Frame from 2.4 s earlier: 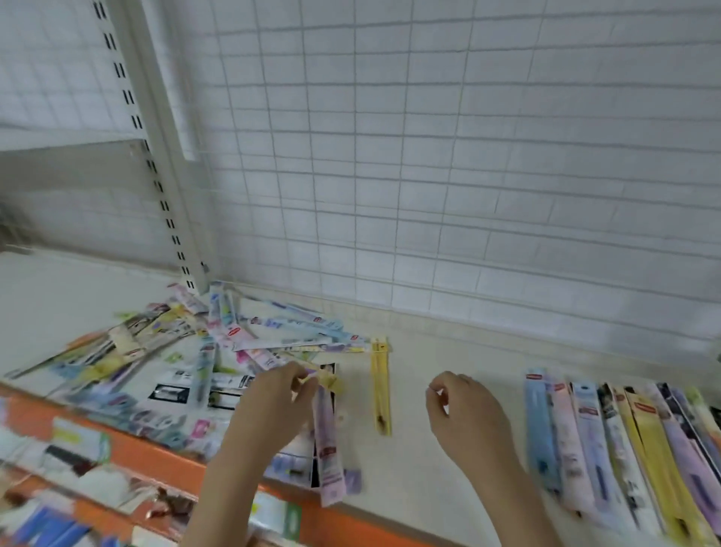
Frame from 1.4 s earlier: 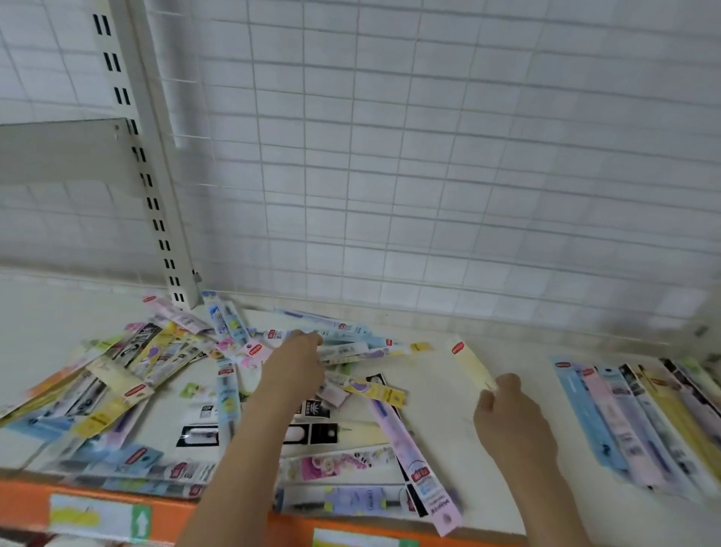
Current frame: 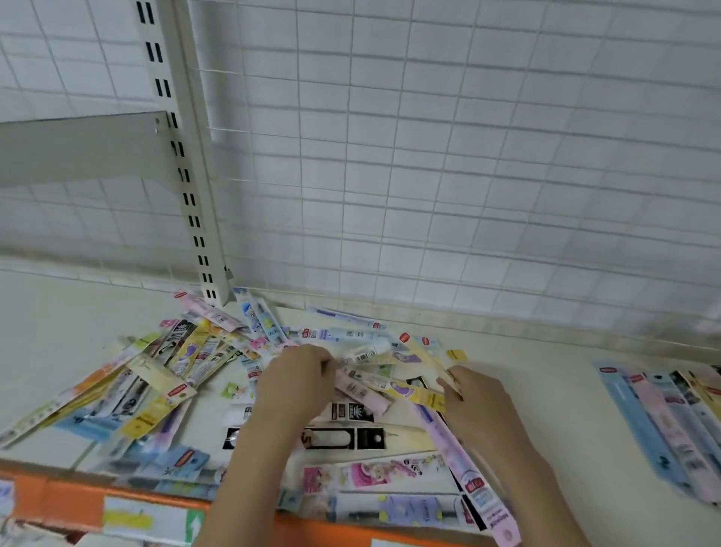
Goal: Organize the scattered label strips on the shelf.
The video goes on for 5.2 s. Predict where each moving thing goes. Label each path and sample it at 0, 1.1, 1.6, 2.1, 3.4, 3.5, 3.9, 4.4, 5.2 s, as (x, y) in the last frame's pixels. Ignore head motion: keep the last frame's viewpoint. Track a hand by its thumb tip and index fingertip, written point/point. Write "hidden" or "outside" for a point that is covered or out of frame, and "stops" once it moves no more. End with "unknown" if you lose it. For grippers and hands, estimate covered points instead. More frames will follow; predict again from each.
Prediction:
cream refill packet with red logo: (428, 361) (499, 364) (526, 362) (486, 376) (524, 371) (521, 368) (456, 364) (423, 391) (523, 351)
yellow refill packet: (411, 394) (511, 406) (529, 396) hidden hidden hidden hidden hidden hidden
lilac-pink refill packet: (466, 473) (466, 473) (466, 473) (466, 473) (523, 395) (519, 400) (457, 339) hidden hidden
black refill packet: (467, 502) (467, 502) (467, 502) (467, 502) (467, 502) (467, 502) (467, 502) (460, 456) (536, 376)
white refill packet with red logo: (358, 390) (314, 344) (341, 366) (333, 370) (300, 336) (300, 340) (261, 346) (279, 339) (299, 325)
pink refill packet: hidden (351, 405) (351, 405) (336, 434) (306, 357) (299, 344) (267, 313) (283, 326) hidden
pink patterned refill packet: hidden hidden (344, 362) (344, 362) (344, 362) (344, 362) (344, 362) (344, 362) (330, 331)
left hand: (333, 350)/(333, 368) (317, 355)/(297, 364) (351, 383)/(314, 384) (329, 402)/(303, 376) (314, 362)/(319, 384) (310, 359)/(323, 374) (276, 340)/(276, 338) (287, 341)/(295, 363) (338, 357)/(325, 351)
right hand: (451, 385)/(451, 403) (483, 388)/(497, 383) (521, 395)/(517, 378) (482, 393)/(484, 414) (509, 379)/(526, 411) (495, 390)/(525, 417) (467, 389)/(472, 398) (415, 424)/(440, 422) (505, 358)/(527, 392)

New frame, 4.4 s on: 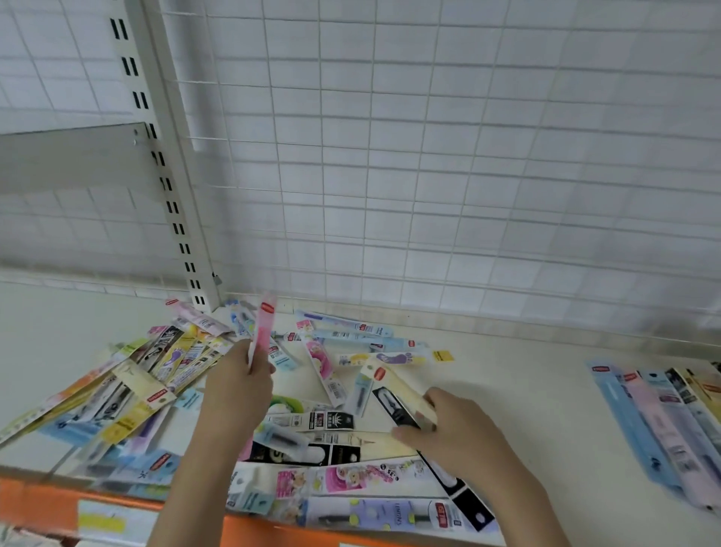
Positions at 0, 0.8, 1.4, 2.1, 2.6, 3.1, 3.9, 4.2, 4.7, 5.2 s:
cream refill packet with red logo: (400, 391) (496, 348) (478, 348) (497, 346) (511, 353) (409, 336) (324, 306) (388, 273) (369, 328) (361, 323)
black refill packet: (434, 457) (504, 374) hidden hidden hidden hidden hidden hidden hidden hidden
white refill packet with red logo: (255, 342) (277, 327) (291, 318) (386, 297) (416, 334) (253, 286) (185, 320) (201, 319) (190, 335) (175, 363)
pink patterned refill packet: (321, 363) (313, 333) (300, 315) (399, 283) hidden hidden hidden hidden hidden hidden
light blue refill packet: (366, 343) (366, 343) (366, 343) (388, 352) hidden hidden hidden hidden hidden hidden
yellow-tipped purple print packet: (397, 359) (397, 359) (397, 359) (397, 359) (415, 325) (265, 280) hidden hidden hidden hidden
pale blue refill packet: (345, 325) (345, 325) (345, 325) (345, 325) (345, 325) (345, 325) (372, 320) (382, 318) hidden hidden
blue refill packet with yellow print: (360, 392) (360, 392) (360, 392) (360, 392) (360, 392) (360, 392) (360, 392) (360, 392) (362, 383) (357, 303)
left hand: (261, 343)/(270, 365) (321, 360)/(309, 354) (300, 341)/(294, 359) (362, 316)/(363, 318) (391, 338)/(382, 338) (262, 298)/(246, 322) (185, 337)/(164, 361) (201, 335)/(184, 358) (189, 349)/(163, 377) (161, 386)/(143, 407)
right hand: (392, 425)/(420, 423) (482, 356)/(505, 390) (479, 366)/(489, 383) (497, 366)/(501, 386) (513, 373)/(513, 387) (420, 355)/(414, 366) (349, 317)/(348, 318) (381, 302)/(393, 304) (355, 345)/(385, 359) (367, 347)/(374, 343)

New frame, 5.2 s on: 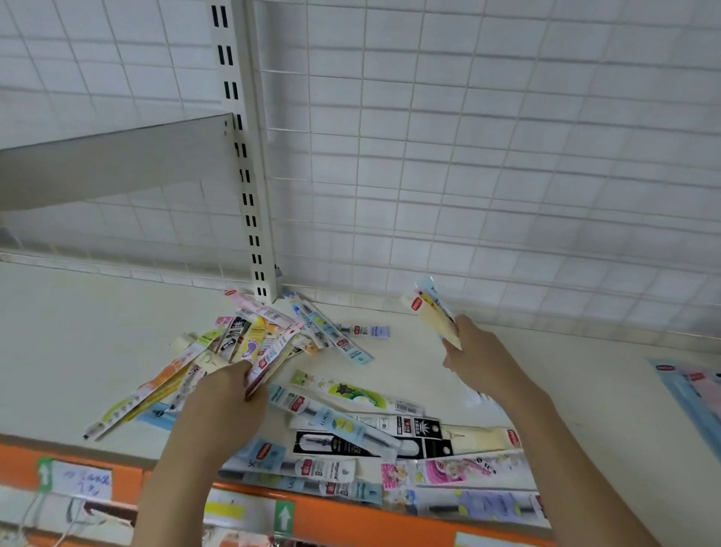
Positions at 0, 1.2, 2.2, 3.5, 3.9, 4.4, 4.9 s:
cream refill packet with red logo: (436, 319) (365, 382) (489, 365) (505, 363) (546, 356) (710, 385) outside
white refill packet with red logo: (272, 356) (220, 347) (360, 358) (365, 349) (388, 319) (533, 354) (645, 344)
blue refill packet with yellow print: (335, 423) (244, 351) hidden hidden hidden hidden hidden
green cartoon refill packet: (356, 395) (356, 395) (356, 395) (388, 357) (388, 315) (563, 356) hidden
black and white refill packet: (400, 426) (344, 401) (496, 348) (502, 326) hidden hidden hidden
left hand: (258, 379)/(250, 400) (206, 377)/(206, 398) (354, 381)/(339, 373) (361, 360)/(350, 377) (400, 347)/(384, 344) (566, 371)/(564, 375) (675, 366)/(665, 374)
right hand: (445, 343)/(449, 339) (377, 403)/(385, 407) (483, 382)/(495, 382) (504, 398)/(528, 340) (534, 375)/(540, 354) (673, 395)/(688, 397) outside

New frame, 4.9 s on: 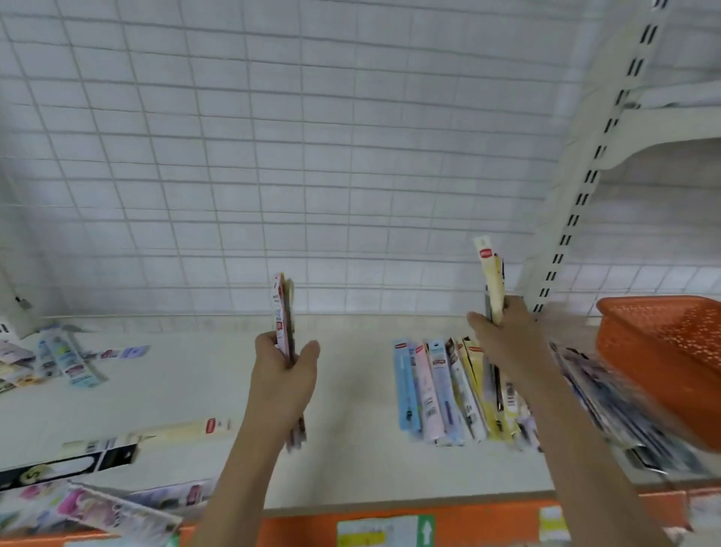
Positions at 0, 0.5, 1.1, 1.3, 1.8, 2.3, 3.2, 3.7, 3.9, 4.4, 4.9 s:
cream refill packet with red logo: (492, 282) (538, 315) (545, 357) hidden hidden hidden hidden hidden hidden hidden hidden
white refill packet with red logo: (282, 321) (416, 320) (448, 326) (449, 329) hidden hidden hidden hidden hidden hidden hidden
pink cartoon refill packet: (113, 511) (113, 511) (113, 511) (113, 511) (113, 511) (113, 511) (113, 456) (180, 391) (211, 385) (248, 379) (247, 419)
black refill packet: (62, 468) (62, 468) (62, 468) (62, 468) (62, 468) (62, 468) (62, 468) (98, 466) (108, 461) (116, 377) (157, 417)
cream refill packet with red logo: (158, 435) (158, 435) (158, 435) (158, 435) (158, 435) (158, 435) (158, 435) (158, 435) (158, 435) (158, 435) (181, 419)
left hand: (312, 337)/(299, 345) (433, 341)/(431, 344) (454, 351)/(455, 361) (461, 356)/(458, 369) (370, 369)/(356, 363) (10, 483)/(24, 476) outside (47, 461)/(65, 422) (47, 456)/(67, 445) (75, 392)/(64, 396) (134, 418)/(121, 419)
right hand: (469, 311)/(482, 313) (533, 342)/(539, 357) (541, 352)/(538, 346) (544, 358)/(542, 366) (452, 343)/(446, 345) (236, 418)/(235, 422) (116, 448)/(124, 454) (177, 411)/(190, 399) (206, 418)/(214, 393) (244, 411)/(250, 390) (244, 439)/(241, 443)

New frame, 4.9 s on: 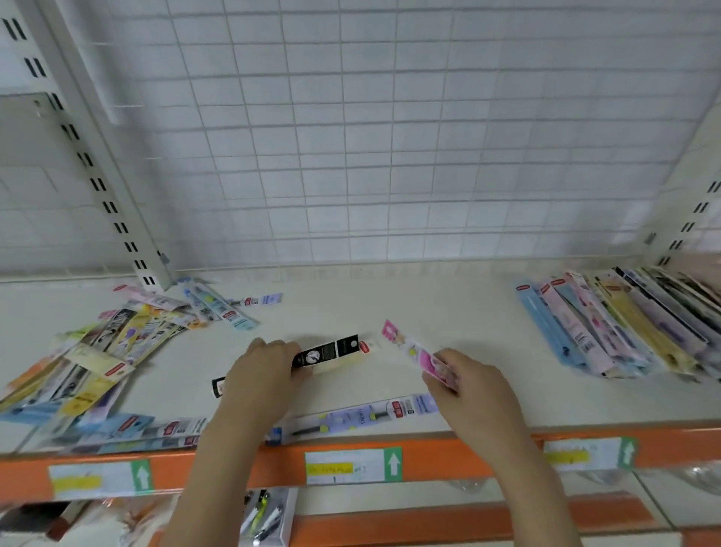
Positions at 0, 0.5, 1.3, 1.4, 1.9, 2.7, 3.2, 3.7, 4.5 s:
pink cartoon refill packet: (419, 354) (344, 384) (247, 299) (240, 299) (214, 274) (219, 263) (190, 250) (182, 284) (240, 259)
black refill packet: (315, 355) (206, 319) (20, 364) (12, 363) outside (44, 323) (54, 316) (43, 322) (169, 274)
cream refill packet with red logo: (344, 356) (219, 316) hidden hidden hidden hidden hidden hidden hidden
lavender refill packet: (360, 416) (330, 411) (287, 313) (291, 301) (242, 269) hidden hidden hidden hidden
light blue patterned refill packet: (223, 306) (223, 306) (223, 306) (223, 306) (223, 306) (202, 274) (203, 256) hidden hidden
blue refill packet: hidden hidden (207, 302) (207, 302) (207, 302) (207, 302) (207, 302) (201, 293) (245, 254)
pale pink refill packet: (150, 297) (150, 297) (150, 297) (150, 297) (150, 297) (150, 297) (150, 297) (150, 297) (125, 287)
left hand: (311, 355)/(294, 356) (188, 343)/(178, 357) outside outside outside (13, 341)/outside (28, 329)/(12, 348) (11, 332)/(9, 344) (163, 282)/(139, 298)
right hand: (427, 371)/(427, 374) (345, 405)/(372, 406) (263, 338)/(266, 313) (252, 330)/(255, 308) (213, 291)/(222, 308) (227, 274)/(227, 285) (199, 268)/(206, 253) (175, 298)/(203, 298) (230, 278)/(255, 286)

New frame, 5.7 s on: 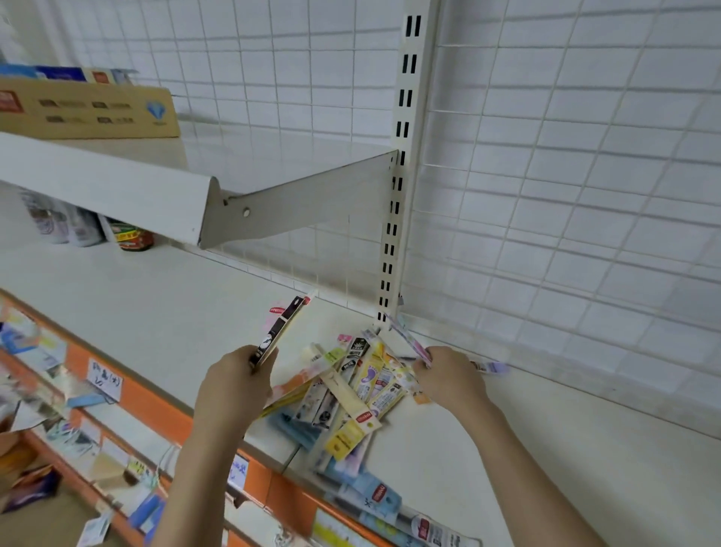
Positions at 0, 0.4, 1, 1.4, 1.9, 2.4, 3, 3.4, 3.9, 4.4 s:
pink cartoon refill packet: (410, 342) (395, 346) (494, 368) (494, 383) (503, 384) (463, 343) (440, 343) (484, 337) (409, 373) (399, 377)
black refill packet: (277, 330) (278, 346) (297, 353) (323, 337) (339, 332) (318, 312) (294, 304) (311, 314) (281, 311) (267, 333)
orange-tipped white refill packet: (408, 381) (408, 389) (461, 428) (501, 445) (521, 467) hidden hidden hidden hidden hidden
orange and green refill packet: (302, 378) (302, 378) (316, 348) (325, 329) (345, 337) (329, 307) (302, 311) (319, 293) (287, 278) (269, 307)
cream refill packet with red logo: (347, 398) (347, 398) (347, 398) (347, 398) (357, 346) (359, 334) hidden hidden hidden hidden
clear purple-tipped refill packet: (488, 367) (488, 367) (488, 367) (488, 367) (488, 367) (488, 367) (424, 362) (486, 380) hidden hidden
yellow cartoon refill packet: hidden hidden (374, 415) (374, 415) (374, 415) (374, 415) (374, 415) (374, 415) (370, 417) (361, 391)
left hand: (271, 345)/(262, 377) (275, 365)/(258, 378) (273, 373)/(264, 398) (312, 351)/(304, 370) (332, 371)/(321, 381) (322, 334)/(328, 346) (303, 342)/(295, 339) (308, 337)/(308, 364) (284, 326)/(280, 354) (277, 352)/(259, 378)
right hand: (419, 357)/(424, 373) (403, 361)/(408, 372) (494, 387)/(491, 403) (492, 424)/(500, 405) (504, 417)/(523, 439) (466, 365)/(481, 383) (450, 359)/(452, 369) (470, 371)/(487, 377) (406, 404)/(418, 404) (392, 391)/(418, 418)

